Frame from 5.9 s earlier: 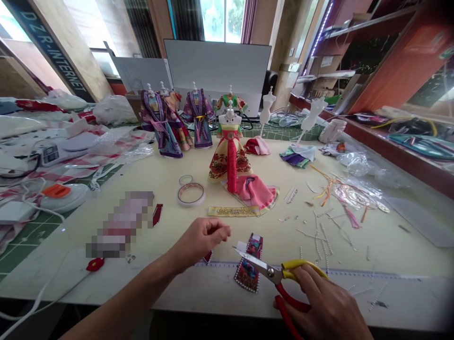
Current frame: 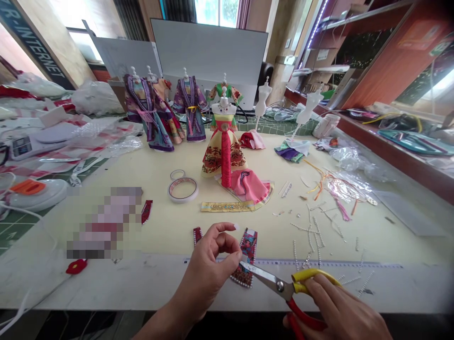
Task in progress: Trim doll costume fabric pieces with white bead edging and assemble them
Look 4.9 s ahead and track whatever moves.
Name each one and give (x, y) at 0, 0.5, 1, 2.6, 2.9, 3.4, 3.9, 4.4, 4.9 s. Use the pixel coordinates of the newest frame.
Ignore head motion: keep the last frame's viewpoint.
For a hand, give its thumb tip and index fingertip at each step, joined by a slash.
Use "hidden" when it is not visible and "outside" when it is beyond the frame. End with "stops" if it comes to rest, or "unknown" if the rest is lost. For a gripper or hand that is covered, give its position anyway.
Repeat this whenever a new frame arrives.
scissors with red and yellow handles: (283, 287) (352, 271) (413, 257) hidden hidden hidden hidden hidden hidden
small white tape piece: (240, 257) (232, 238) (225, 224) (208, 230) (191, 242) (187, 236) (186, 236) hidden hidden
small white tape piece: hidden hidden hidden hidden (199, 266) (197, 255) (195, 256) (197, 227) (194, 228)
left hand: (244, 249)/(237, 229) (242, 247)/(233, 232) (234, 241)/(221, 226) (212, 249)/(206, 234) (196, 261)/(189, 247) (192, 252)/(185, 240) (188, 253)/(184, 241) (199, 271)/(207, 252) (200, 267)/(205, 249)

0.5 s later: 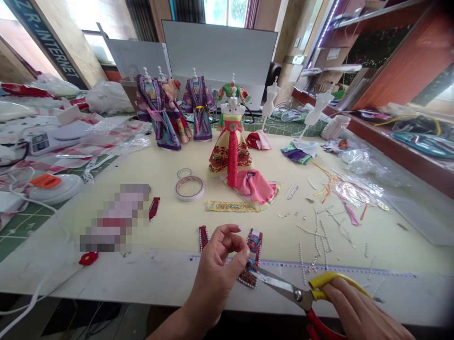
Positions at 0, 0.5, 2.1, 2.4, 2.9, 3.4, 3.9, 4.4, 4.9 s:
scissors with red and yellow handles: (362, 278) (428, 267) hidden hidden hidden hidden hidden hidden hidden
small white tape piece: (238, 238) (231, 223) (214, 229) (197, 240) (194, 234) (192, 234) hidden hidden hidden
small white tape piece: hidden hidden hidden (205, 263) (203, 253) (202, 253) (203, 226) (200, 227) (200, 227)
left hand: (248, 247)/(239, 232) (241, 241)/(227, 225) (219, 247)/(212, 233) (203, 259)/(195, 244) (198, 250)/(191, 238) (194, 250)/(191, 239) (205, 269)/(213, 250) (205, 265)/(211, 248) (206, 264)/(209, 245)

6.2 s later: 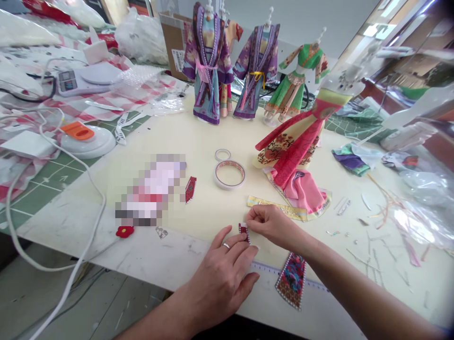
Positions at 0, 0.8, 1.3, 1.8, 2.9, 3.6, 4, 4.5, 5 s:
small dark red fabric piece with bead edging: (244, 232) (244, 232) (244, 233) (243, 232) (246, 244) stops
left hand: (257, 273)/(261, 252) (256, 272)/(261, 252) (257, 271)/(261, 251) (256, 271)/(261, 251) (243, 248)/(246, 220) stops
right hand: (251, 223)/(251, 229) (251, 224)/(249, 229) (251, 223)/(251, 229) (251, 223)/(251, 229) (249, 224)/(250, 227) (255, 232)/(247, 232) (251, 238)/(246, 234) (250, 240)/(246, 240) (253, 240)/(245, 232)

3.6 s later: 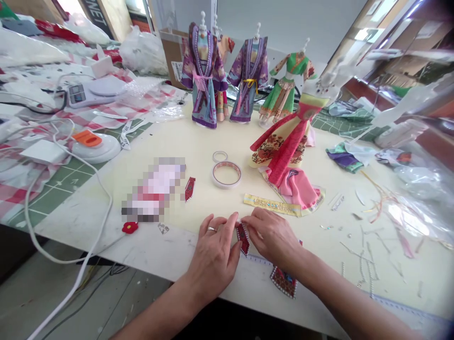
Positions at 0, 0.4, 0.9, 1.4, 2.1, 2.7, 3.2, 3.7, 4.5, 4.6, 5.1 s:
small dark red fabric piece with bead edging: (189, 189) (189, 189) (189, 189) (189, 189) (189, 188) (223, 246) (227, 250) stops
small white tape piece: hidden hidden hidden hidden hidden hidden (229, 272) (238, 275) (265, 284) (268, 287) hidden
left hand: (237, 241)/(240, 214) (234, 239)/(237, 213) (237, 239)/(240, 213) (237, 240)/(240, 213) (196, 211)/(199, 188) (216, 278)/(229, 254) (226, 277)/(226, 275) (234, 273)/(233, 278) (212, 255)/(216, 245) (218, 263)/(221, 251) (219, 265)/(226, 265)
right hand: (250, 227)/(243, 228) (247, 232)/(242, 230) (246, 234)/(242, 235) (248, 234)/(241, 227) (266, 241)/(260, 224) (273, 261)/(264, 246) (249, 277)/(245, 282) (240, 280)/(241, 286) (272, 283)/(277, 297) (276, 285)/(280, 301) (279, 288)/(283, 303)

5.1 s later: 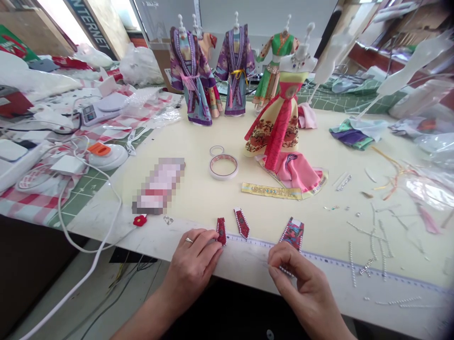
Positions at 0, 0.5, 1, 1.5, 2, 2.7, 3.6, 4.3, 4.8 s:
small dark red fabric piece with bead edging: (221, 232) (243, 257) (243, 257) (240, 257) stops
left hand: (218, 248)/(224, 248) (240, 288)/(249, 279) (238, 264)/(247, 259) (235, 268)/(244, 260) (236, 266)/(243, 263) (238, 266)/(242, 263) (238, 267)/(243, 263) (241, 272)/(246, 255) (240, 272)/(246, 256)
right hand: (273, 264)/(277, 277) (272, 268)/(275, 280) (261, 258)/(263, 268) (255, 250)/(255, 258) (252, 247)/(253, 255) (251, 247)/(251, 255) stops

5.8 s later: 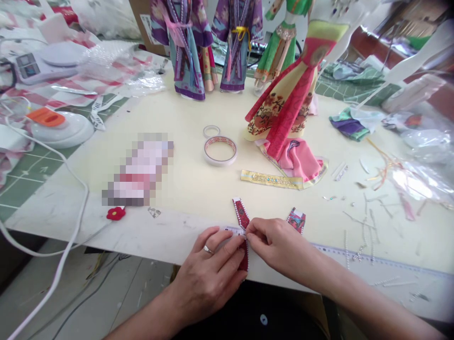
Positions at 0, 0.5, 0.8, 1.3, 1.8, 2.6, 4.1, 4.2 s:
small dark red fabric piece with bead edging: (244, 256) (244, 257) (244, 257) (243, 258) (244, 258) (246, 258) (258, 277) (261, 276)
small white tape piece: (245, 236) (245, 236) hidden hidden hidden hidden (255, 261) (260, 255)
left hand: (242, 267)/(249, 251) (243, 267)/(249, 247) (242, 268)/(248, 250) (243, 268)/(249, 246) (243, 268)/(248, 249) (244, 261)/(253, 241) (254, 274)/(262, 284) (265, 273)/(270, 281)
right hand: (254, 236)/(253, 246) (255, 233)/(250, 240) (260, 242)/(249, 241) (260, 258)/(246, 236) (263, 256)/(251, 239) (256, 253)/(247, 251) (272, 282)/(258, 282) (276, 293)/(260, 293)

